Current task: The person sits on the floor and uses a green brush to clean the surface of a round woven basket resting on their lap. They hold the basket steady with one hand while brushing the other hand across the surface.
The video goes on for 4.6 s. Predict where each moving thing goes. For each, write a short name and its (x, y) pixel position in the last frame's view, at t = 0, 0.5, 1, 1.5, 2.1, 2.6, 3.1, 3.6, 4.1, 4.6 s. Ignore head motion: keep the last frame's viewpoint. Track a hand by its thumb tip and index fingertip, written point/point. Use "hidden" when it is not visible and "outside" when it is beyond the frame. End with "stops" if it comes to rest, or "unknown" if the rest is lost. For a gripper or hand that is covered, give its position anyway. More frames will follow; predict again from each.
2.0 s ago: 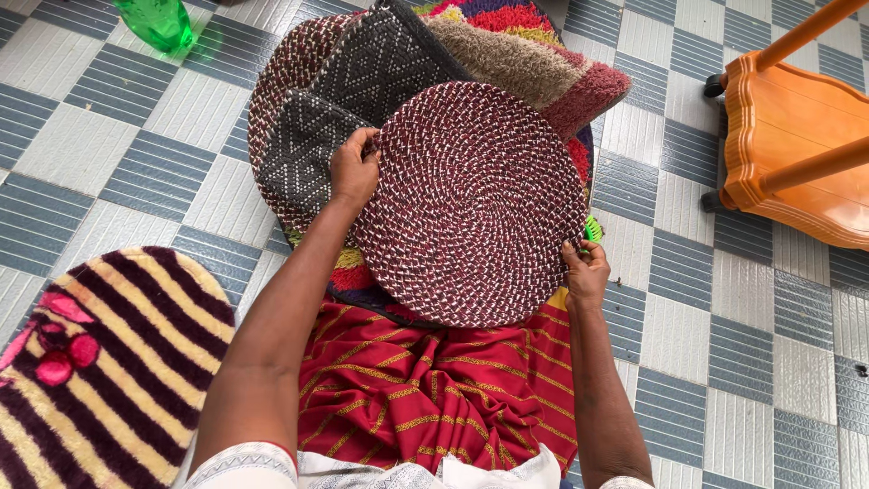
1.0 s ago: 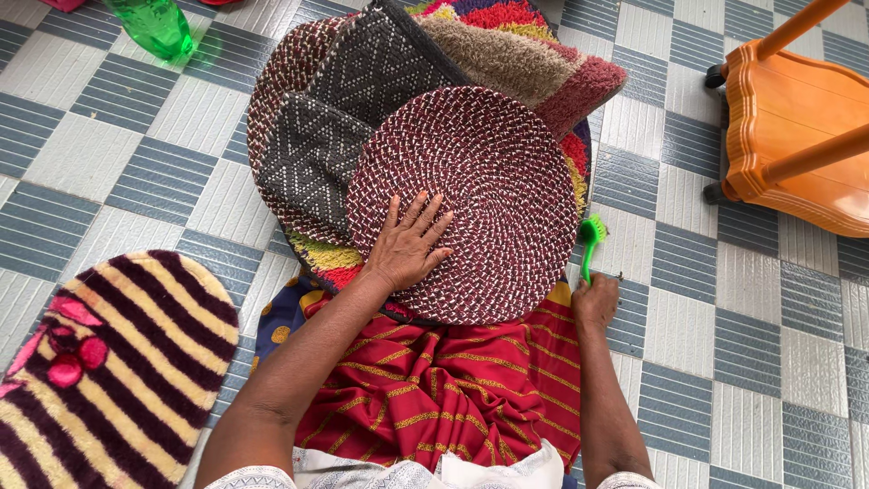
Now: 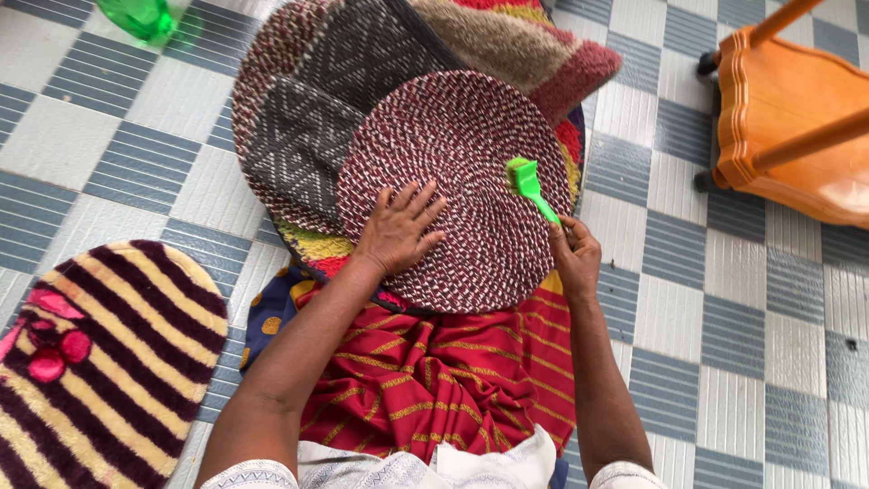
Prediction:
green plastic brush: (534, 192) (525, 224) (544, 242) (538, 232) (562, 278) (555, 252) (551, 223) (575, 272) (554, 221) (570, 229)
right hand: (552, 226)/(554, 218) (544, 258)/(542, 252) (559, 276)/(561, 268) (556, 265)/(557, 256) (594, 304)/(588, 298) (580, 282)/(575, 275) (569, 252)/(567, 243) (606, 299)/(602, 293) (573, 249)/(573, 242) (591, 260)/(591, 253)

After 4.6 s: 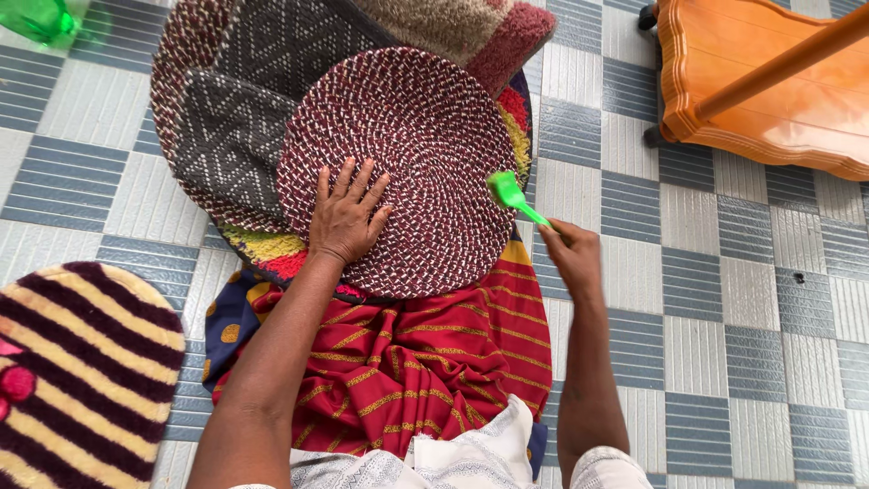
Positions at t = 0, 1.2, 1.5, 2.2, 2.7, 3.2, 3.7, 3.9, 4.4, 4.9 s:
green plastic brush: (517, 200) (520, 196) (521, 190) (526, 190) (507, 190) (467, 168) (525, 187) (484, 170) (517, 184) (465, 159)
right hand: (543, 228)/(543, 222) (539, 225)/(538, 219) (538, 222)/(539, 214) (542, 220)/(543, 213) (527, 219)/(528, 213) (486, 199)/(485, 192) (533, 216)/(536, 209) (501, 205)/(502, 197) (528, 214)/(531, 207) (481, 190)/(481, 183)

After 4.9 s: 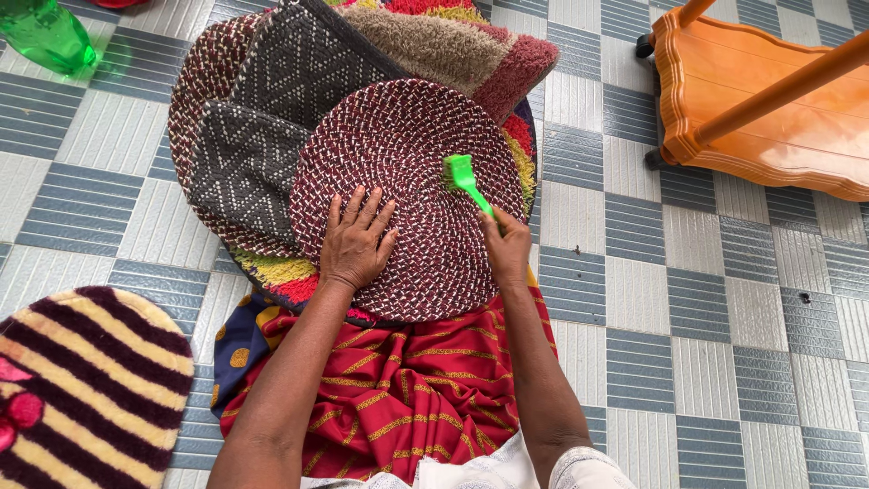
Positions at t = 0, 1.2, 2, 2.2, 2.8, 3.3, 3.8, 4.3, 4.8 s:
green plastic brush: (468, 185) (515, 188) (511, 185) (462, 176) (499, 180) (528, 190) (482, 174) (505, 182) (545, 211)
right hand: (484, 215)/(484, 208) (520, 220)/(523, 213) (516, 216)/(517, 212) (477, 205)/(479, 199) (508, 213)/(509, 207) (533, 217)/(536, 212) (495, 204)/(497, 198) (513, 214)/(514, 208) (547, 237)/(552, 229)

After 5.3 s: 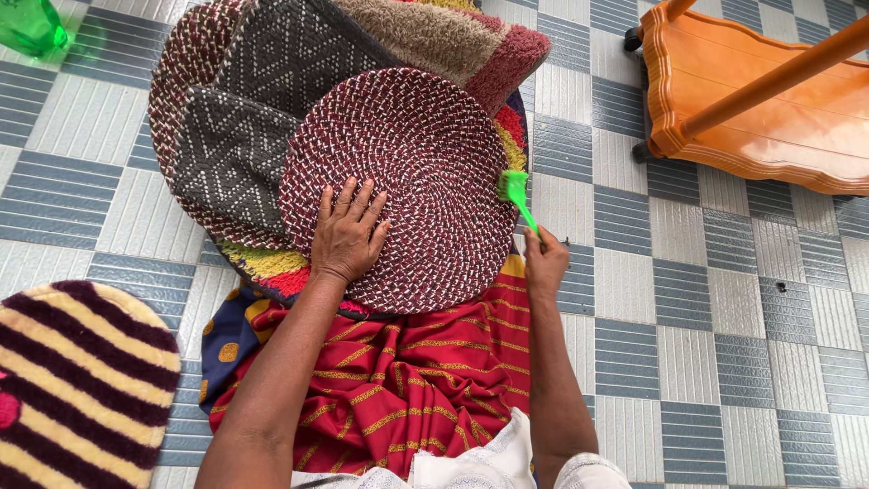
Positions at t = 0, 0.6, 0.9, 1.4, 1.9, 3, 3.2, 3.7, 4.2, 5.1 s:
green plastic brush: (520, 201) (457, 171) (508, 179) (431, 174) (517, 160) (437, 155) (470, 147) (438, 152) (482, 137) (437, 142)
right hand: (528, 229)/(529, 222) (472, 204)/(473, 196) (515, 210)/(517, 205) (457, 203)/(456, 192) (522, 189)/(525, 184) (459, 186)/(458, 177) (491, 177)/(490, 172) (461, 183)/(461, 173) (497, 172)/(496, 167) (459, 173)/(459, 165)

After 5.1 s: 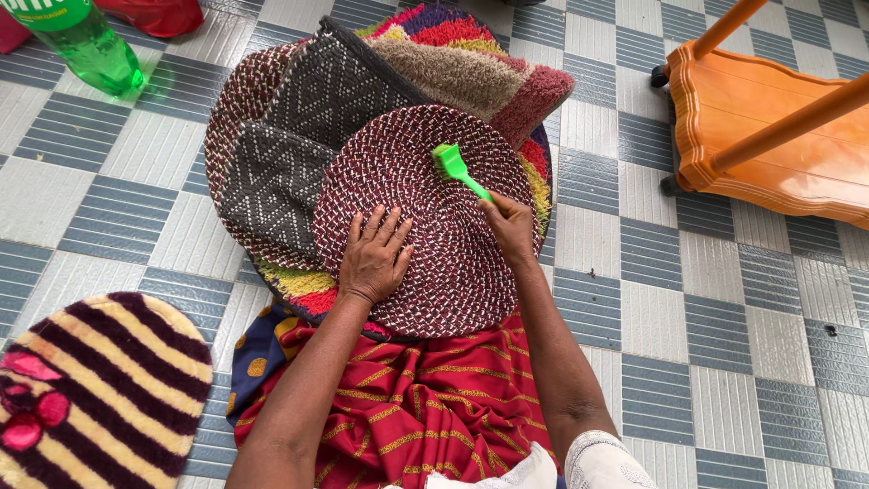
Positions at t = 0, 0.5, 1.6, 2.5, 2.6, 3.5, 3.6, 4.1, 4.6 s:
green plastic brush: (460, 173) (496, 165) (500, 165) (525, 175) (503, 175) (468, 196) (479, 195) (501, 198) (551, 223)
right hand: (481, 203)/(482, 194) (512, 197)/(509, 192) (518, 196)/(518, 193) (532, 206)/(532, 201) (518, 210)/(516, 206) (490, 228)/(489, 219) (501, 226)/(499, 221) (518, 233)/(515, 229) (559, 251)/(562, 247)

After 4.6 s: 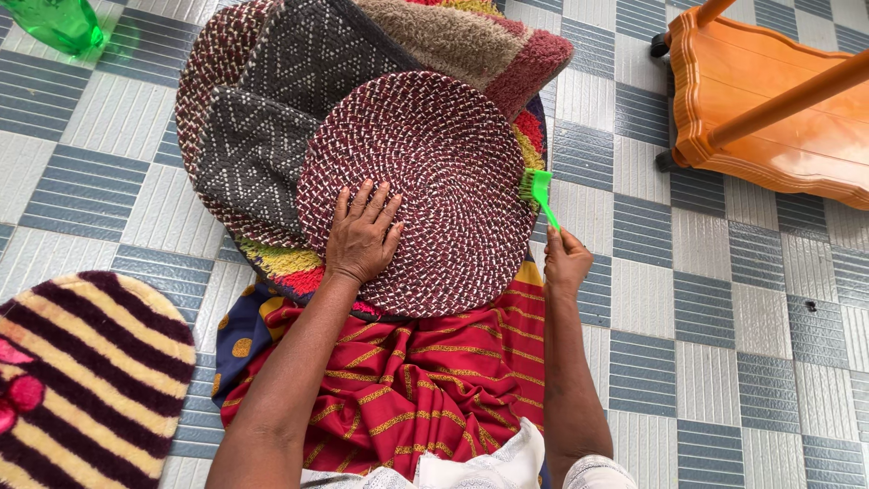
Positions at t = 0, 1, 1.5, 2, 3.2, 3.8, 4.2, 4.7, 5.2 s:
green plastic brush: (542, 198) (489, 193) (542, 199) (502, 161) (453, 167) (409, 172) (408, 207) (337, 205) (391, 219)
left hand: (399, 223)/(397, 196) (397, 223)/(395, 196) (398, 223)/(396, 196) (396, 221)/(393, 194) (445, 200)/(442, 199) (386, 202)/(393, 211) (390, 234)/(385, 244) (320, 240)/(323, 246) (373, 249)/(369, 254)
right hand: (550, 228)/(553, 224) (506, 226)/(507, 218) (550, 229)/(553, 222) (518, 192)/(520, 187) (448, 196)/(444, 191) (426, 221)/(442, 193) (423, 226)/(440, 198) stops

